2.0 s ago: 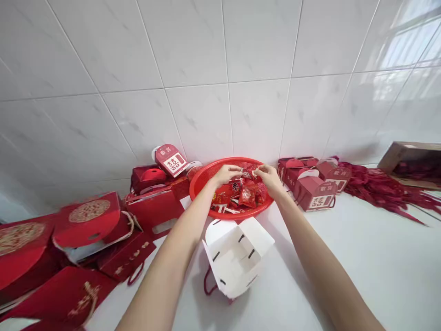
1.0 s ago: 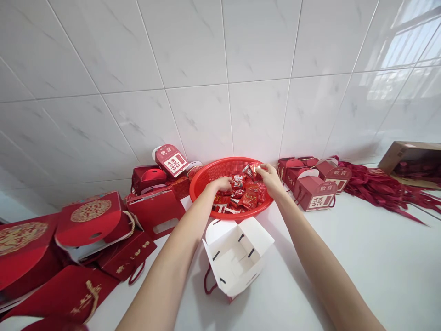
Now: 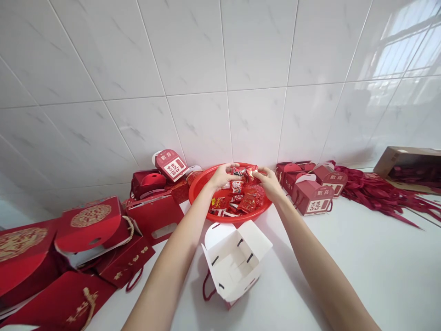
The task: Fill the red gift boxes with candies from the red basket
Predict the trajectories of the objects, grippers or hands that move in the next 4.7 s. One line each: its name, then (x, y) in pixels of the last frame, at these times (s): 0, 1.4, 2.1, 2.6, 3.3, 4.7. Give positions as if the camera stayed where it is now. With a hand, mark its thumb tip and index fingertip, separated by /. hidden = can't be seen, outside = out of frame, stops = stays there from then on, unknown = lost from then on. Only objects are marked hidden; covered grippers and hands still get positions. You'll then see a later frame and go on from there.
pinkish-red gift box with red cord handles: (234, 264) (238, 276) (238, 274) (238, 280) (244, 286) (252, 257)
handful of red wrapped candies: (247, 175) (230, 268) (229, 287) hidden hidden hidden
left hand: (244, 179)/(241, 166) (204, 267)/(218, 243) (215, 278)/(220, 244) (233, 273)/(227, 242) (233, 258)/(226, 262) unknown
right hand: (252, 172)/(254, 171) (233, 257)/(225, 261) (262, 249)/(274, 245) unknown

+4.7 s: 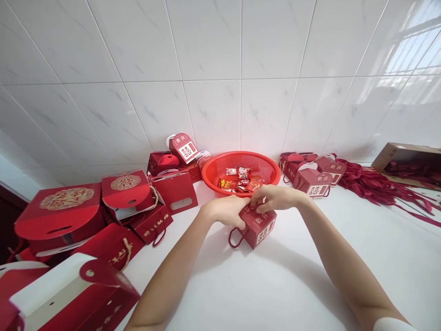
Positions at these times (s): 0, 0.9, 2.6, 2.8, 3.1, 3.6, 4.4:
pinkish-red gift box with red cord handles: (257, 224) (255, 230) (314, 184) stops
red gift box with gold emblem and tan rope handles: (128, 195) (128, 195) (128, 195) (128, 195) (128, 195) (115, 189) (174, 197)
right hand: (258, 212)/(253, 211) (261, 199)/(273, 202) (315, 165)/(312, 165) (315, 165)/(317, 165) (297, 156)/(298, 153) (235, 194)/(229, 188) (223, 200)/(220, 178)

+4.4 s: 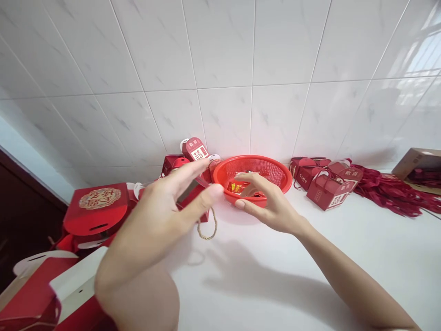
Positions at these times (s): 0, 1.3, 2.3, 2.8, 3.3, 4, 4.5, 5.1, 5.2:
red gift box with gold emblem and tan rope handles: (193, 199) (253, 233) (274, 243) (284, 240) (267, 230) (268, 226) stops
left hand: (219, 189)/(211, 162) (236, 239)/(242, 215) (252, 249)/(248, 232) (261, 245)/(254, 233) (248, 225)/(244, 219) (246, 192)/(248, 196) (245, 200)/(245, 199) (241, 182)/(246, 179) (242, 183)/(246, 180)
right hand: (236, 203)/(233, 182) (251, 219)/(262, 217) (292, 258)/(280, 230) (301, 256)/(296, 223) (277, 248)/(285, 228) (253, 200)/(247, 196) (249, 193)/(245, 188) (254, 176)/(257, 173) (254, 175)/(258, 173)

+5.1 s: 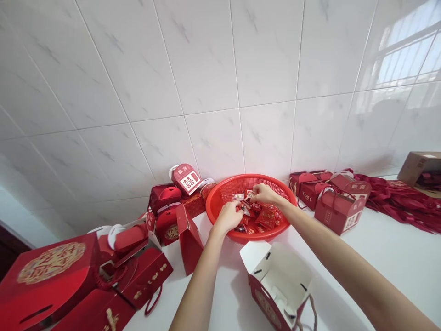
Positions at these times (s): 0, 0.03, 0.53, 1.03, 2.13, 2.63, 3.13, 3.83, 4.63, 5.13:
handful of red wrapped candies: (244, 207) (244, 207) (242, 209) (242, 205) (242, 208) (240, 200) (235, 192) (237, 195) stops
left hand: (240, 210)/(244, 204) (240, 210)/(245, 206) (239, 212)/(245, 208) (239, 208)/(242, 200) (239, 207)/(241, 201) (242, 202)/(240, 196) (243, 194)/(236, 191) (244, 193)/(240, 193) (234, 192)/(233, 193) (235, 194)/(233, 195)
right hand: (253, 200)/(256, 196) (253, 199)/(257, 195) (252, 202)/(248, 198) (251, 207)/(247, 207) (250, 221)/(249, 218) (250, 221)/(246, 216) (250, 201)/(247, 198) (250, 195)/(260, 192) (246, 197)/(254, 208) (270, 232)/(265, 225)

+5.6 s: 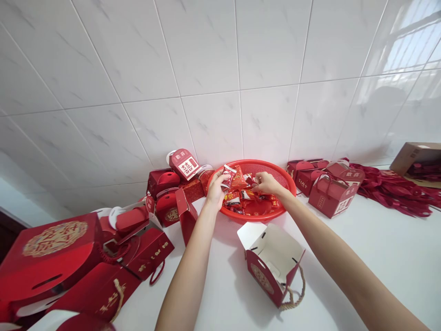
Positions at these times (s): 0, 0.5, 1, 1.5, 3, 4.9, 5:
handful of red wrapped candies: (234, 178) (239, 178) (253, 182) (276, 239) (276, 269) hidden hidden
left hand: (230, 175)/(226, 174) (229, 177)/(229, 177) (247, 177)/(249, 176) (278, 242)/(275, 244) (262, 271)/(259, 235) (276, 267)/(257, 254) (277, 267)/(257, 254)
right hand: (255, 191)/(259, 184) (250, 179)/(252, 181) (284, 244)/(276, 234) (301, 245)/(290, 235) (303, 260)/(285, 229) unknown

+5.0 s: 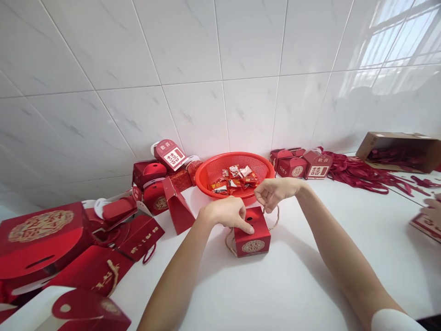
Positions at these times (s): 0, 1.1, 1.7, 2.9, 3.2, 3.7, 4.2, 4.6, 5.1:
red gift box with gold emblem and tan rope handles: (252, 233) (265, 211) (294, 187) (301, 178) stops
tapered red gift box with oval window: (179, 207) (179, 207) (179, 207) (179, 207) (178, 212) (200, 228) (233, 228) stops
left hand: (253, 236)/(238, 228) (267, 184)/(267, 162) (252, 176)/(251, 168) (174, 178)/(168, 172) (179, 193)/(176, 177) (195, 191)/(199, 190) (226, 186)/(231, 185) (229, 201)/(230, 198) (230, 201)/(232, 198)
right hand: (265, 217)/(266, 205) (255, 190)/(268, 193) (296, 154)/(302, 159) (292, 174)/(297, 168) (282, 167)/(285, 162) (226, 178)/(224, 176) (240, 194)/(239, 191) (251, 198)/(249, 199) (247, 191)/(241, 191)

